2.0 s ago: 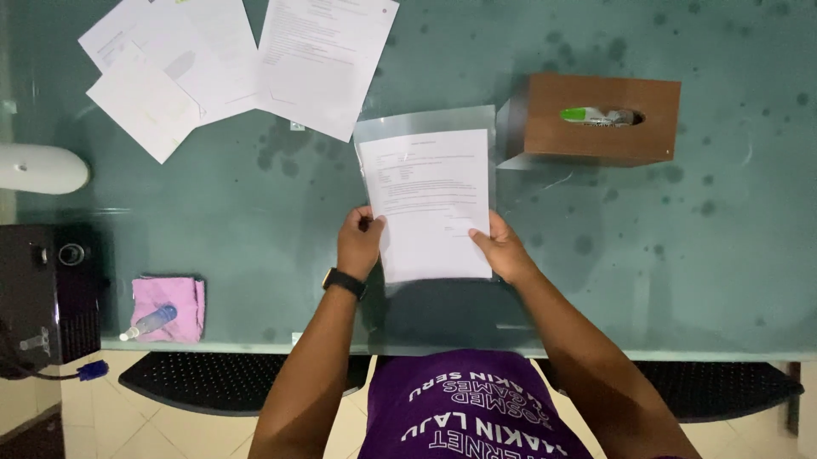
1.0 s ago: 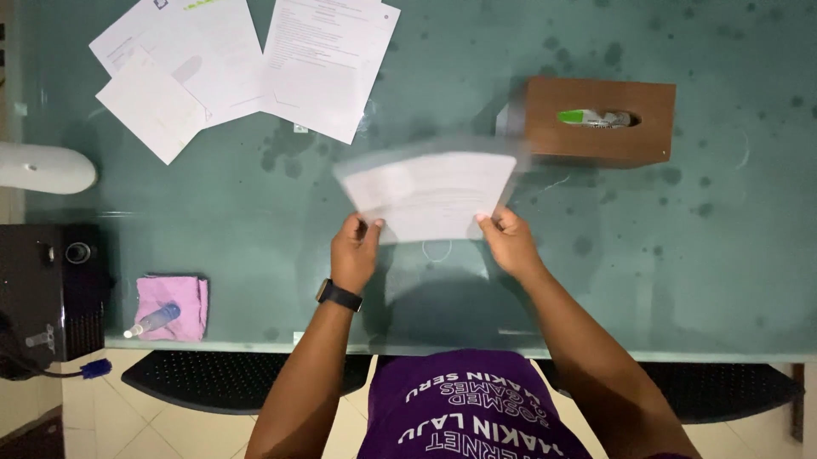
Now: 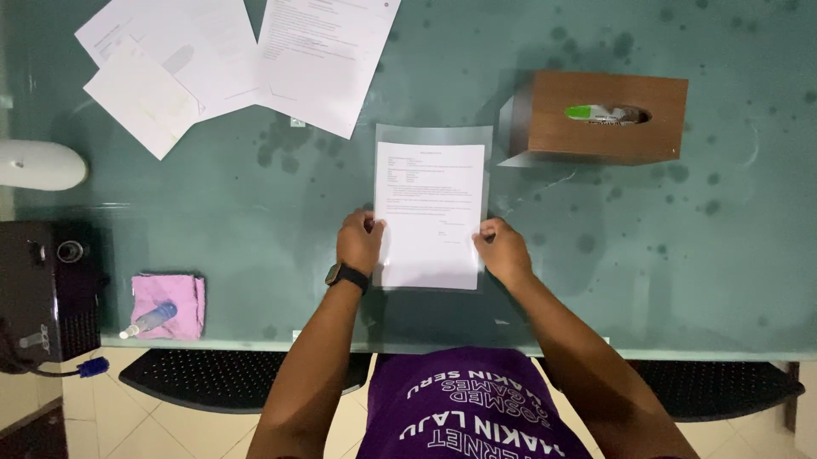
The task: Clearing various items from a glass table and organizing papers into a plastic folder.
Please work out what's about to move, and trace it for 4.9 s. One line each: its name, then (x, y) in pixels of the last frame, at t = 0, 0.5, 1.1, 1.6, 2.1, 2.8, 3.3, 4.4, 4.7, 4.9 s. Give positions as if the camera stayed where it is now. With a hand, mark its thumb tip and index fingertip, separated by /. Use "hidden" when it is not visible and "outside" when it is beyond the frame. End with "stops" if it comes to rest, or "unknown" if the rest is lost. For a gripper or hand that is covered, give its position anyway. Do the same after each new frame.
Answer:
letterhead sheet with crest: (320, 56) (320, 56) (320, 56) (320, 56) (324, 39) (321, 38) (322, 41) (380, 156) (425, 198) (432, 208)
left hand: (382, 222)/(374, 218) (383, 224)/(374, 221) (357, 181)/(346, 177) (356, 121)/(335, 111) (347, 117)/(339, 115) (345, 120)/(334, 109) (328, 112)/(326, 102) (392, 224)/(396, 217) (443, 279)/(441, 261) (416, 258)/(408, 244)
right hand: (474, 236)/(483, 228) (472, 239)/(484, 232) (476, 235)/(492, 229) (483, 235)/(496, 225) (482, 233)/(495, 223) (481, 234)/(494, 222) (482, 232)/(495, 221) (457, 202)/(451, 202) (454, 230)/(460, 225) (466, 238)/(474, 232)

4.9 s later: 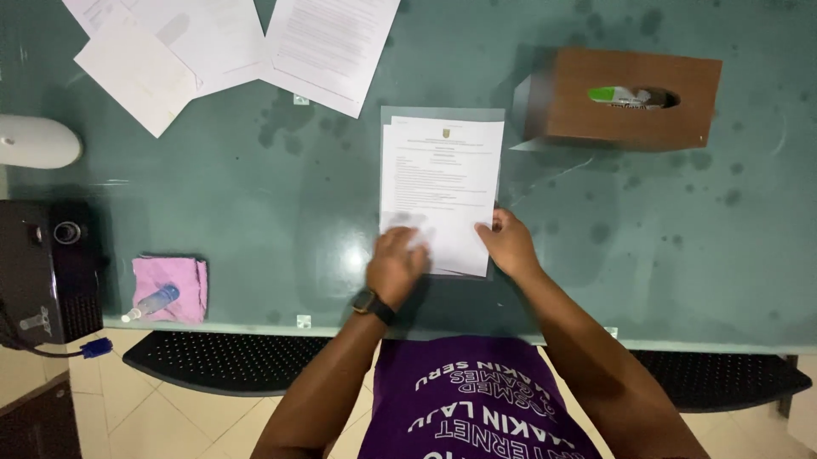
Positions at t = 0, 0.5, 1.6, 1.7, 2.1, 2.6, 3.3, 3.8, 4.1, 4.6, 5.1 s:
printed article sheet: (325, 48) (325, 48) (325, 48) (325, 48) (339, 33) (337, 27) (371, 79) (430, 191) (439, 198) stops
left hand: (423, 247)/(415, 231) (392, 230)/(377, 218) (367, 120)/(344, 94) (369, 116)/(344, 91) (367, 110)/(346, 92) (345, 112)/(340, 95) (373, 170)/(372, 156) (450, 266)/(439, 244) (400, 226)/(370, 202) (394, 219)/(375, 201) (369, 117)/(350, 101)
right hand: (475, 227)/(484, 220) (478, 231)/(489, 219) (485, 226)/(499, 203) (484, 227)/(498, 202) (484, 226)/(496, 200) (483, 230)/(496, 205) (463, 202)/(457, 184) (466, 209)/(472, 199) (477, 220)/(490, 208) (473, 222)/(503, 202) (486, 215)/(512, 204)

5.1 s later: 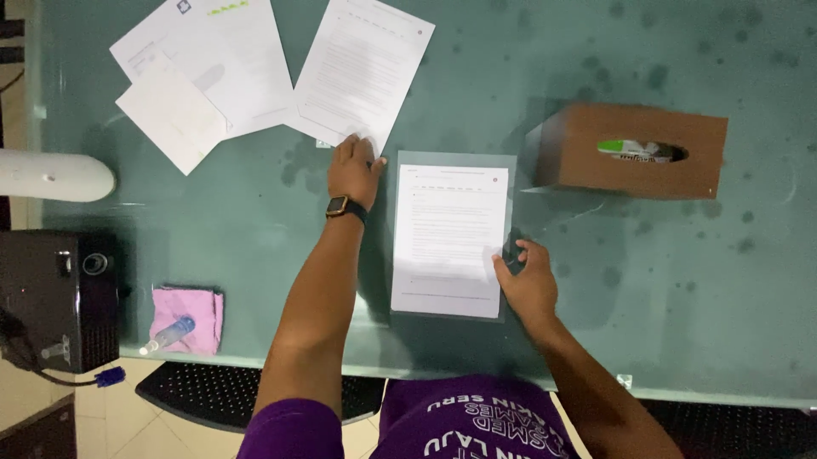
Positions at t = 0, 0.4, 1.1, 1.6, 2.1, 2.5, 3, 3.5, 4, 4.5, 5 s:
clear plastic folder with papers: (452, 236) (452, 236) (452, 236) (452, 236) (452, 236) (452, 236) (452, 236) (452, 236) (454, 236) (461, 246) (470, 247)
printed article sheet: (360, 77) (361, 70) (359, 66) (421, 162) (447, 241) (450, 243) (451, 242) (450, 240) (452, 243) (459, 253) (471, 251)
left hand: (383, 159)/(366, 143) (376, 151)/(365, 141) (339, 136)/(342, 133) (405, 223)/(404, 217) (466, 307)/(451, 284) (412, 270)/(386, 248) (407, 261)/(391, 243) (406, 258)/(391, 243) (408, 253)/(391, 242) (400, 266)/(403, 262) (398, 272)/(400, 269)
right hand: (496, 257)/(522, 246) (497, 256)/(520, 247) (488, 255)/(510, 244) (484, 235)/(477, 226) (487, 261)/(495, 251) (490, 268)/(501, 257) (493, 273)/(503, 260) (493, 267)/(510, 254) (494, 261)/(514, 248) (493, 254)/(529, 242) (508, 253)/(507, 256)

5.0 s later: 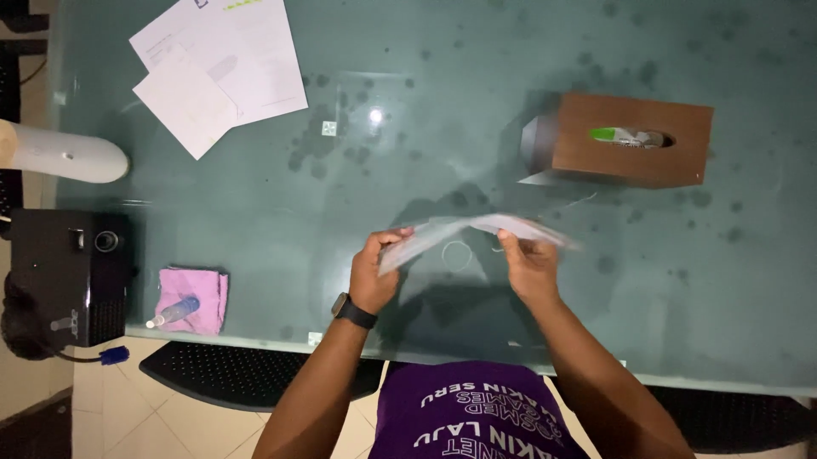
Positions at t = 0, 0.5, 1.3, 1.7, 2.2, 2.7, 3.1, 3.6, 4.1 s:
clear plastic folder with papers: (467, 226) (455, 235) (516, 265) (654, 370) outside outside outside outside outside
printed article sheet: (467, 227) (455, 236) (509, 273) (642, 371) outside outside outside outside outside
left hand: (398, 247)/(399, 243) (398, 241)/(398, 242) (451, 282)/(446, 278) (572, 351)/(567, 343) outside outside outside outside outside
right hand: (503, 232)/(502, 235) (491, 236)/(495, 232) (546, 298)/(552, 297) (669, 405)/(666, 400) outside outside outside outside outside

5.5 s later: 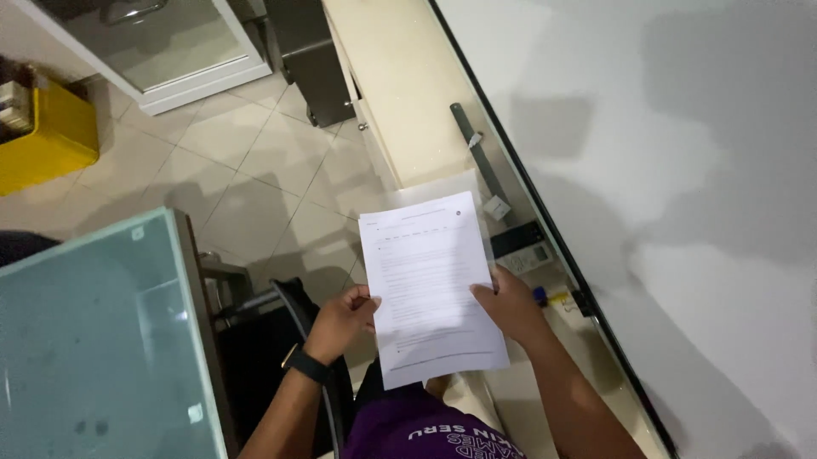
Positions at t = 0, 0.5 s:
clear plastic folder with papers: (431, 280) (392, 133)
printed article sheet: (431, 289) (391, 135)
left hand: (379, 300)/(379, 295) (350, 144)/(351, 150)
right hand: (474, 285)/(478, 278) (429, 120)/(437, 116)

